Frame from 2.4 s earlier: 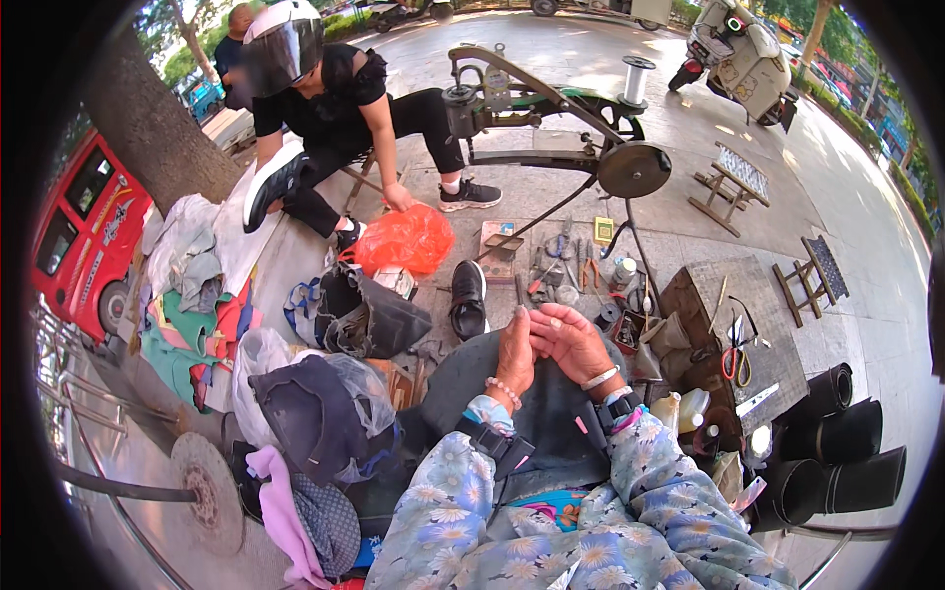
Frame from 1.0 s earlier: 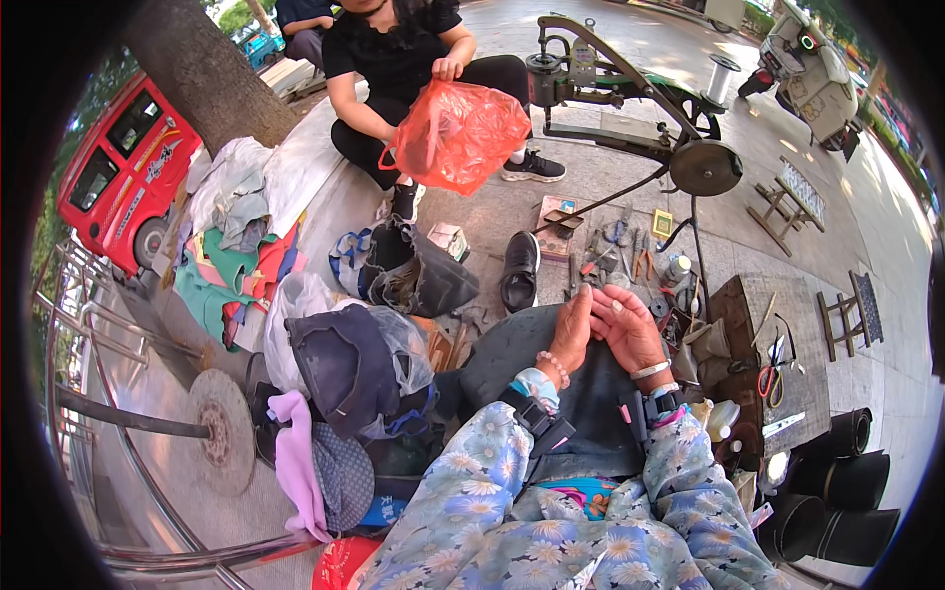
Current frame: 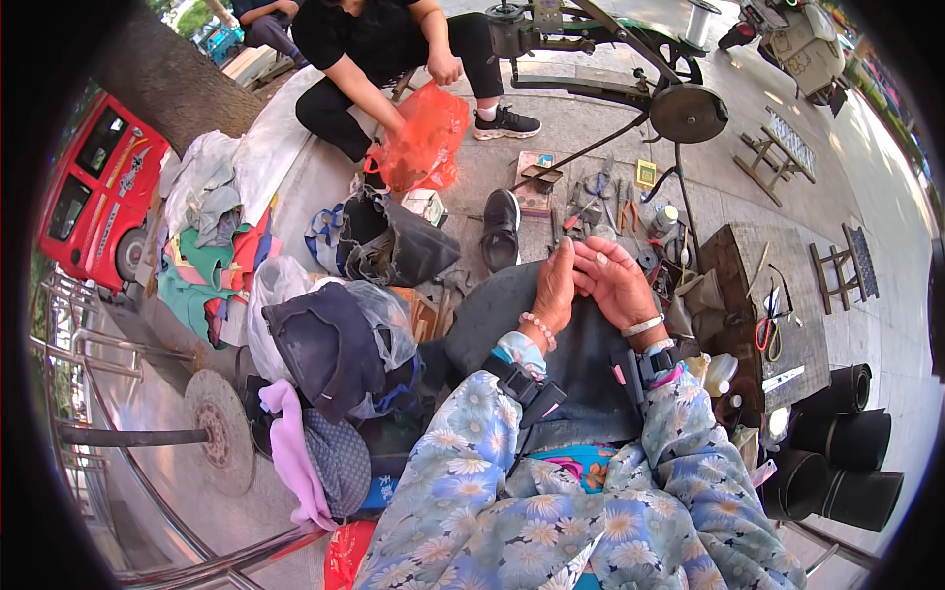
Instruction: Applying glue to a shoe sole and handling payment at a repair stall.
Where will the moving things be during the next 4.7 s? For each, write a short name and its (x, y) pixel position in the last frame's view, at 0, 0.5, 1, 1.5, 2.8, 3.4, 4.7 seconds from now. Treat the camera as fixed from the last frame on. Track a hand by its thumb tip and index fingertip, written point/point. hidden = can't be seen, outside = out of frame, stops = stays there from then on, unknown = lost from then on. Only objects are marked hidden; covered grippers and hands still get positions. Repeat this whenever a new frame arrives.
left hand: (562, 238)/(587, 256) (562, 237)/(586, 255) (559, 237)/(583, 258) (554, 240)/(584, 251) (500, 252)/(536, 260) (515, 244)/(541, 254) (550, 246)/(570, 257)
right hand: (603, 256)/(590, 241) (602, 256)/(589, 241) (599, 257)/(587, 241) (566, 271)/(563, 249) (534, 275)/(526, 277) (542, 271)/(534, 272) (565, 267)/(554, 263)

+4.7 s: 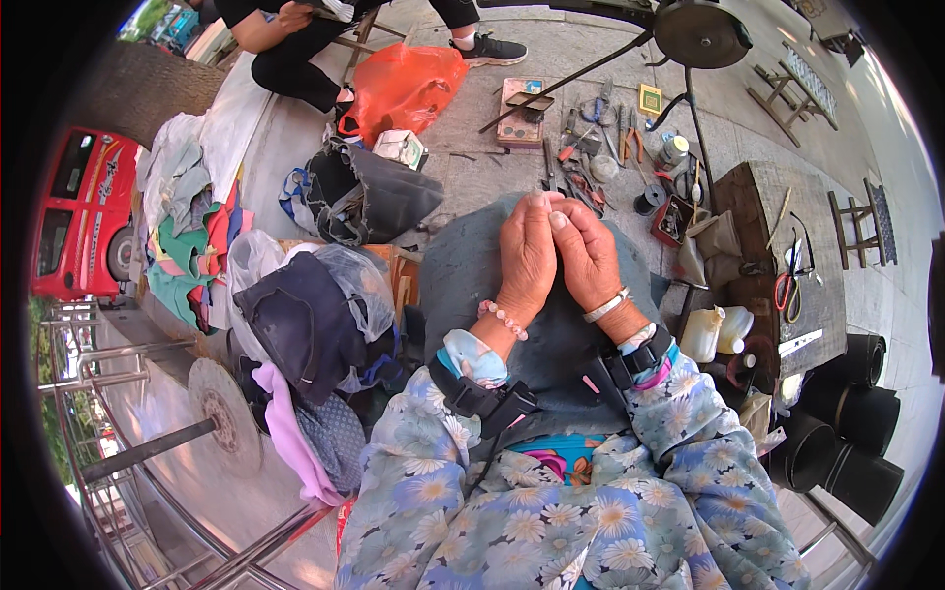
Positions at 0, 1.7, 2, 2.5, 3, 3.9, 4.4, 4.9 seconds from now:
right hand: (554, 220)/(540, 214) (569, 218)/(555, 212) (568, 218)/(555, 210) (569, 216)/(556, 210) (574, 215)/(558, 211) (596, 208)/(579, 200) stops

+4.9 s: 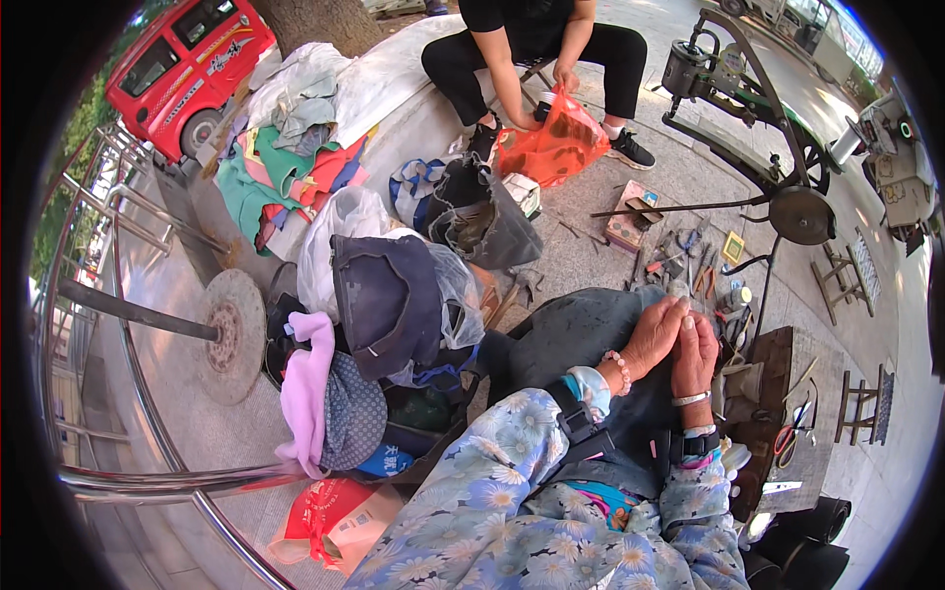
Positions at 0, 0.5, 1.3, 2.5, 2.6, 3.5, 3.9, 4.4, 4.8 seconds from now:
left hand: (683, 302)/(687, 317) (682, 302)/(688, 316) (680, 300)/(684, 316) (679, 300)/(686, 316) (681, 301)/(687, 317) (659, 521)/(858, 232) outside/(913, 436) unknown
right hand: (687, 320)/(676, 314) (685, 322)/(676, 311) (685, 321)/(675, 307) (683, 321)/(675, 306) (684, 322)/(675, 307) (706, 304)/(685, 300) (683, 311)/(672, 305) (686, 316)/(678, 310) (680, 311)/(672, 307)

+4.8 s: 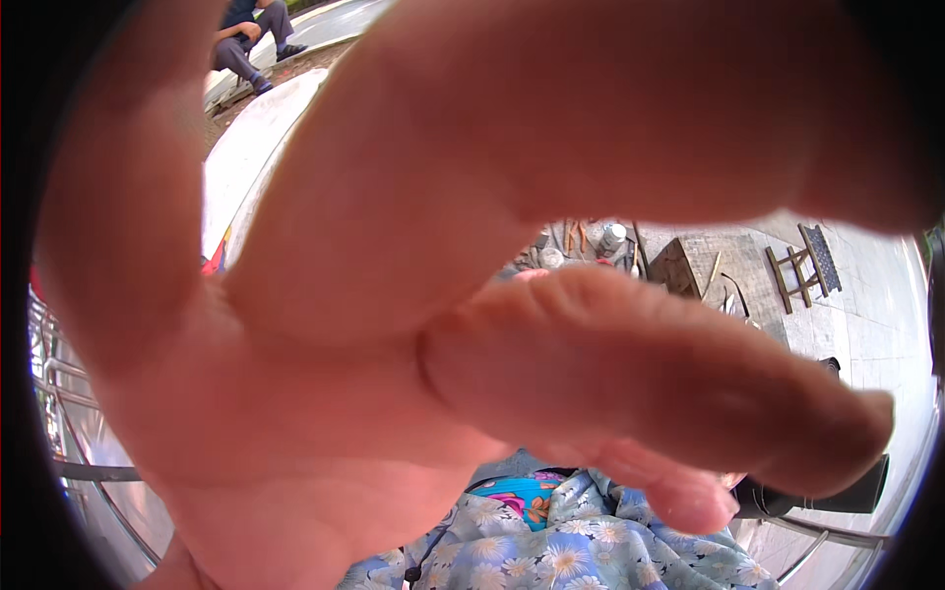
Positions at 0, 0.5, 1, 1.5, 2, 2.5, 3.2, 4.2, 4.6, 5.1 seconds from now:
right hand: (525, 283)/(516, 283) (519, 284)/(513, 283) (498, 285)/(491, 287) (507, 281)/(494, 273) (500, 293)/(491, 283) (502, 295)/(492, 285) (504, 296)/(494, 284) (501, 302)/(489, 284) stops

